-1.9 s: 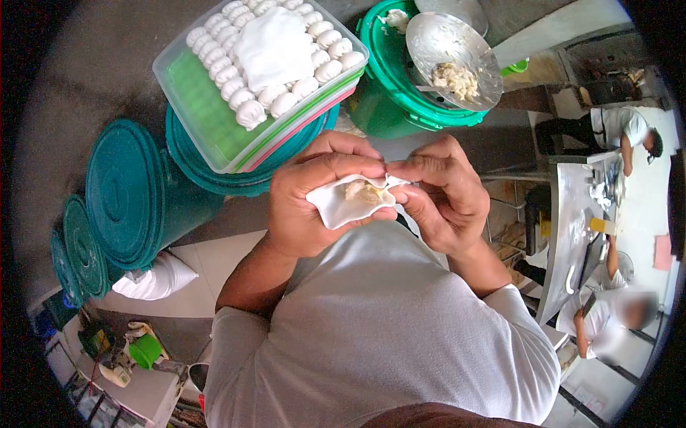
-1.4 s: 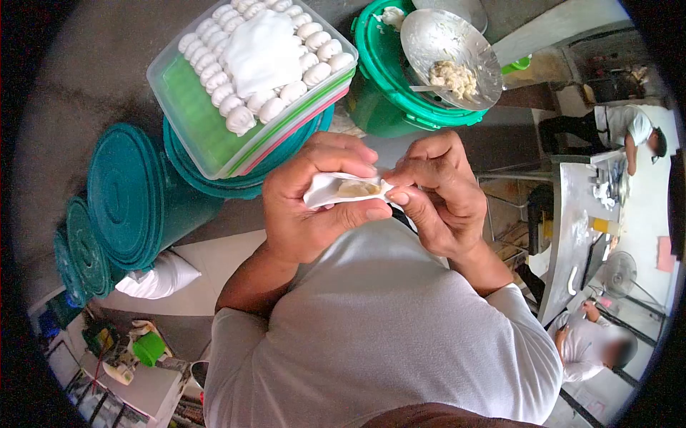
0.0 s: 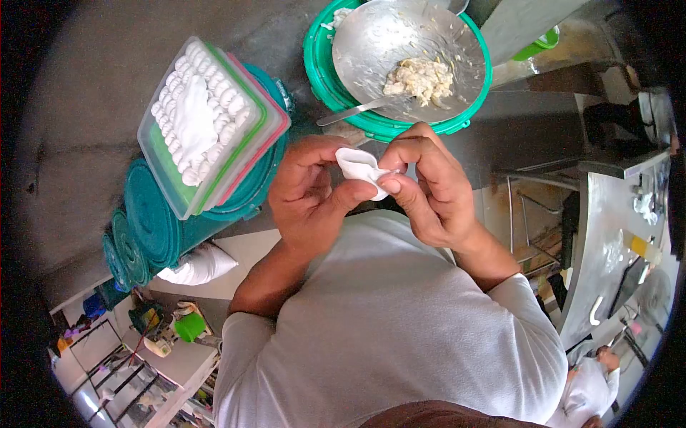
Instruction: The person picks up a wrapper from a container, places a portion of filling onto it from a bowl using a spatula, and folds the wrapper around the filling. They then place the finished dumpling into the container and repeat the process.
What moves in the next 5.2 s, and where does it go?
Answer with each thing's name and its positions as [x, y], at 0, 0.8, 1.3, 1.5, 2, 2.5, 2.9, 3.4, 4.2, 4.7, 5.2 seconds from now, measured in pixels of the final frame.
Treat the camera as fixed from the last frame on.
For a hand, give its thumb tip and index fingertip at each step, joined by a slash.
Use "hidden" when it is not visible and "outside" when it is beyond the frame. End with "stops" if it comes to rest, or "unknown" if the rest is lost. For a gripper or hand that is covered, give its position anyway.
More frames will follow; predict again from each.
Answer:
white dumpling: [362, 171] [273, 196] [208, 202] [201, 183] [196, 187] [174, 189] [156, 207] [180, 195] [194, 185] stops
left hand: [370, 189]/[351, 148] [247, 190]/[235, 178] [185, 202]/[199, 189] [180, 192]/[184, 163] [184, 202]/[177, 173] [170, 204]/[159, 182] [153, 216]/[142, 203] [177, 208]/[165, 194] [184, 209]/[154, 183] [205, 198]/[162, 170] [161, 179]/[156, 166]
right hand: [383, 181]/[388, 161] [267, 199]/[267, 179] [200, 216]/[188, 200] [186, 193]/[189, 175] [183, 177]/[204, 181] [168, 171]/[182, 174] [180, 183]/[146, 159] [194, 171]/[159, 152] [186, 180]/[157, 156] [182, 92]/[175, 82] [175, 103]/[162, 103]

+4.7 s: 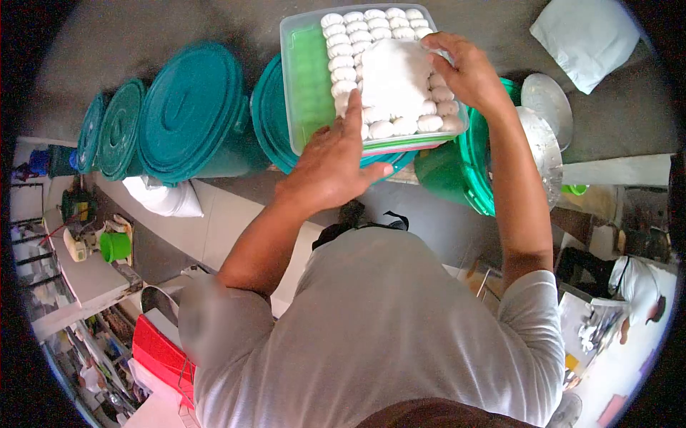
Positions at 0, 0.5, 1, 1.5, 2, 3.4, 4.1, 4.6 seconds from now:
stack of white wrappers: [394, 77] [394, 77] [394, 77] [389, 80] [425, 57] [370, 92] [381, 80] [378, 83]
left hand: [382, 162]/[348, 89] [351, 99]/[337, 77] [339, 94]/[333, 74] [340, 83]/[337, 65] [382, 95]/[374, 55] [353, 89]/[351, 72] [378, 68]/[383, 50] [374, 73]/[378, 49]
right hand: [434, 54]/[430, 38] [396, 46]/[379, 31] [392, 50]/[378, 36] [392, 44]/[383, 37] [431, 20]/[433, 17] [383, 77]/[385, 69] [398, 84]/[412, 76] [401, 77]/[410, 78]

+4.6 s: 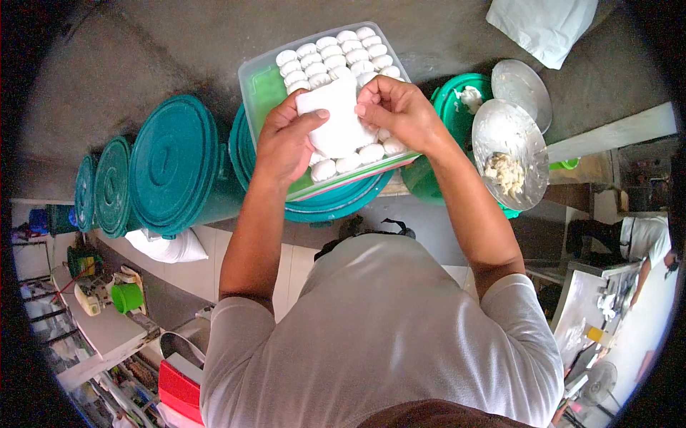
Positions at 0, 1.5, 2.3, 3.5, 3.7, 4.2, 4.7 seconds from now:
stack of white wrappers: [336, 118] [335, 91] [348, 108] stops
white dumpling wrapper: hidden [448, 103] [530, 190] [526, 229] [523, 226] [521, 221] [522, 220]
flat metal spatula: hidden hidden hidden [504, 185] [506, 186] [523, 212] [518, 208]
left hand: [326, 112]/[327, 85] [317, 84]/[321, 56] [540, 186]/[544, 166] [492, 177]/[495, 174] [494, 178]/[498, 176] [507, 211]/[509, 208] [501, 202]/[502, 201]
right hand: [354, 109]/[363, 107] [467, 88]/[456, 79] [544, 179]/[509, 160] [545, 224]/[532, 219] [542, 220]/[528, 215] [541, 215]/[529, 207] [541, 216]/[530, 207]

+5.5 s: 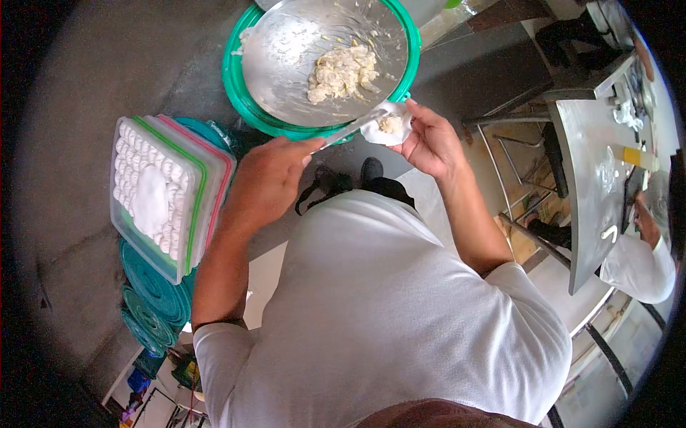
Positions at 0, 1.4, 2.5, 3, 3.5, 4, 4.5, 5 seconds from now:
white dumpling wrapper: [386, 124] [391, 128] [381, 125] [386, 127] [386, 128] [390, 130] [382, 132] [319, 148]
flat metal spatula: [352, 128] [320, 117] [344, 126] [358, 138] [353, 128] [362, 142] [329, 93] [279, 121]
left hand: [302, 155]/[315, 138] [292, 127]/[300, 118] [304, 150]/[316, 140] [317, 157]/[331, 142] [313, 157]/[324, 140] [316, 164]/[328, 147] [321, 111]/[318, 95] [305, 170]/[304, 142]
right hand: [412, 98]/[388, 98] [412, 103]/[391, 105] [404, 98]/[381, 99] [411, 98]/[385, 100] [407, 99]/[383, 102] [408, 103]/[385, 108] [404, 107]/[381, 106] [349, 165]/[331, 123]

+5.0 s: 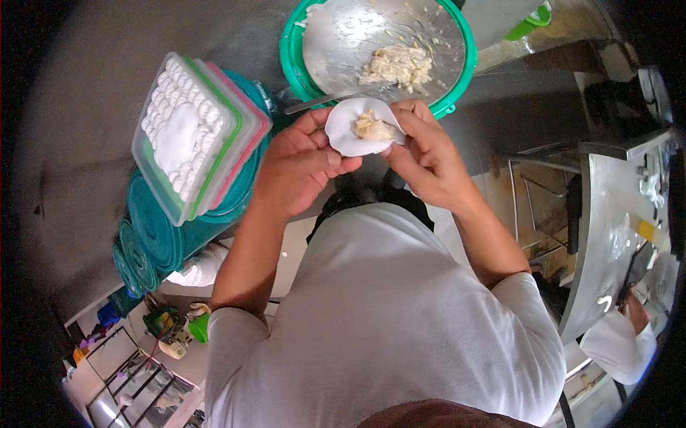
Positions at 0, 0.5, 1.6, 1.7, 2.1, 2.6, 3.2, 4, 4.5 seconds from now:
white dumpling wrapper: [362, 126] [229, 212] [171, 246] [170, 247] [179, 241] [179, 231] [176, 225] [182, 218] [186, 214]
left hand: [344, 142]/[349, 117] [262, 228]/[237, 181] [189, 252]/[168, 232] [182, 249]/[162, 228] [199, 244]/[178, 225] [191, 238]/[176, 214] [189, 228]/[175, 210] [177, 221]/[171, 205] [181, 210]/[172, 201]
right hand: [386, 151]/[380, 105] [250, 231]/[240, 166] [184, 244]/[171, 234] [186, 245]/[173, 237] [186, 238]/[174, 231] [196, 234]/[181, 226] [181, 237]/[173, 226] [189, 215]/[183, 207] [189, 210]/[185, 197]

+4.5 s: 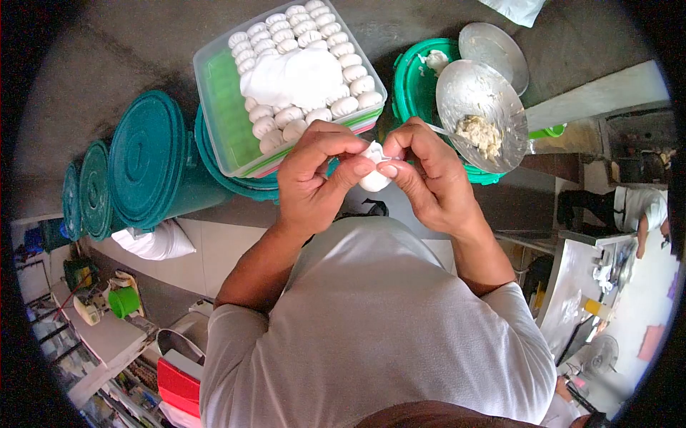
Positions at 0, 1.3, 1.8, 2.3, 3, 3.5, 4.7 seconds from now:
white dumpling wrapper: [374, 168] [421, 135] [386, 129] [265, 108] [200, 100] [183, 71] [218, 48]
left hand: [366, 160]/[359, 143] [397, 128]/[399, 112] [387, 143]/[379, 108] [285, 120]/[280, 90] [227, 102]/[226, 83] [205, 69]/[197, 57] [227, 51]/[221, 37]
right hand: [384, 166]/[389, 150] [435, 138]/[430, 129] [389, 114]/[386, 129] [298, 80]/[299, 106] [230, 76]/[248, 92] [220, 32]/[228, 56] [306, 44]/[312, 47]

